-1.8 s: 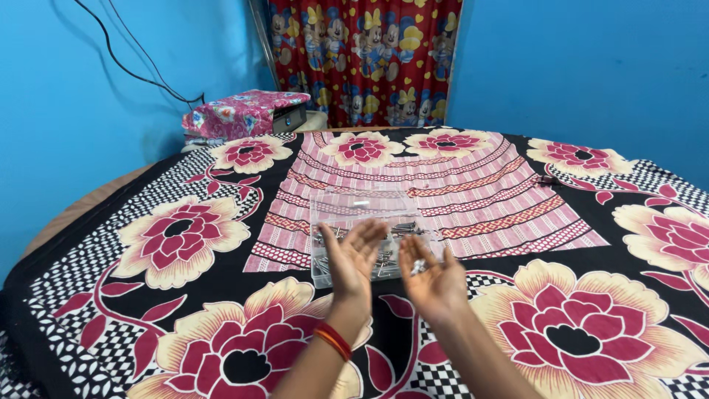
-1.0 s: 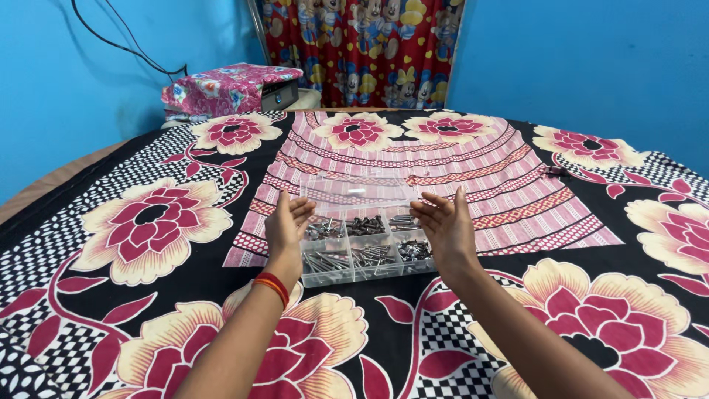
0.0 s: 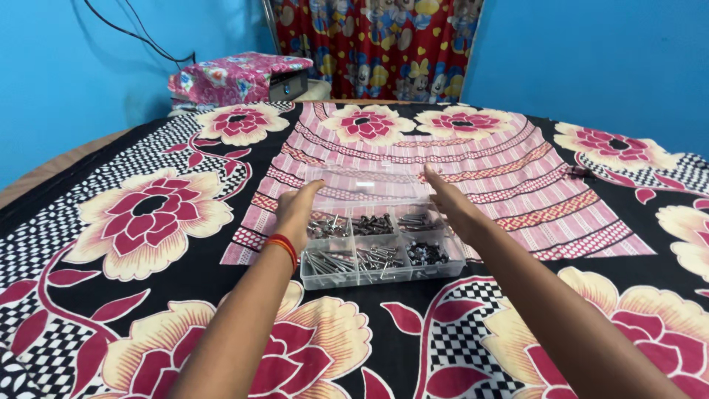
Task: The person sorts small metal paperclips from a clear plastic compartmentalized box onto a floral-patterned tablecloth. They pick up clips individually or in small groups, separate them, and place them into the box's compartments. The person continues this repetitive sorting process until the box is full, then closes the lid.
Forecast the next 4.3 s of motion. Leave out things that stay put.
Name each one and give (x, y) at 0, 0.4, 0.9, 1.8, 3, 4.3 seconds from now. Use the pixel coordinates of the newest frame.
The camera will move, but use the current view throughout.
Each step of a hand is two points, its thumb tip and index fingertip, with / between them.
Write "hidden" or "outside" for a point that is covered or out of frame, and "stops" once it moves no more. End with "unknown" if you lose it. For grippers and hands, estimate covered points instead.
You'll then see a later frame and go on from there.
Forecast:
left hand: (320, 182)/(315, 201) (298, 171)/(305, 192) (283, 174)/(300, 183) (307, 225)/(301, 213) (314, 251)/(330, 221) (348, 289)/(341, 236)
right hand: (432, 170)/(428, 179) (446, 165)/(438, 179) (469, 164)/(454, 173) (451, 229)/(445, 212) (437, 263)/(419, 242) (428, 285)/(422, 243)

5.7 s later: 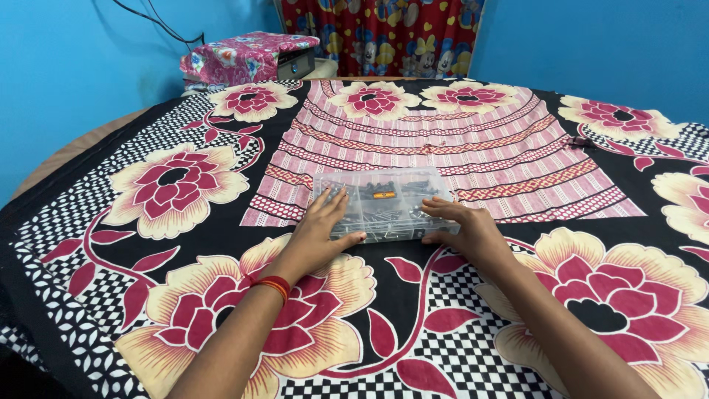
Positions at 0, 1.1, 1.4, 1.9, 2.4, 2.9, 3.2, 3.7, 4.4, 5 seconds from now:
left hand: (364, 239)/(347, 196) (363, 239)/(346, 197) (364, 239)/(346, 198) (362, 199)/(345, 176) (373, 159)/(352, 140) (380, 166)/(358, 144) (383, 166)/(359, 143) (297, 160)/(324, 132) (285, 165)/(310, 132) (386, 153)/(370, 126)
right hand: (427, 241)/(422, 207) (449, 204)/(466, 181) (433, 212)/(459, 182) (408, 194)/(426, 180) (400, 162)/(416, 140) (400, 170)/(415, 144) (403, 175)/(419, 146) (513, 159)/(466, 136) (508, 166)/(467, 146) (401, 163)/(414, 132)

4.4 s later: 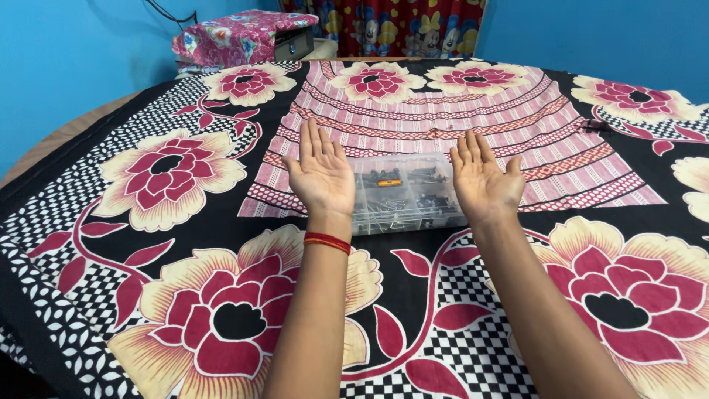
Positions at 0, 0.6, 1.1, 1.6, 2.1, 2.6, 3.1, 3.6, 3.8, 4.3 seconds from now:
left hand: (280, 155)/(305, 119) (387, 141)/(370, 112) (379, 153)/(357, 127) (372, 155)/(352, 131) (373, 155)/(352, 131) (369, 164)/(346, 137) (368, 164)/(343, 136) (368, 166)/(340, 135) (368, 166)/(338, 134) unknown
right hand: (518, 154)/(473, 133) (403, 152)/(417, 118) (401, 159)/(416, 127) (416, 156)/(430, 127) (416, 157)/(431, 128) (423, 163)/(436, 133) (423, 162)/(439, 132) (423, 162)/(436, 131) (427, 157)/(439, 128) (430, 156)/(442, 126)

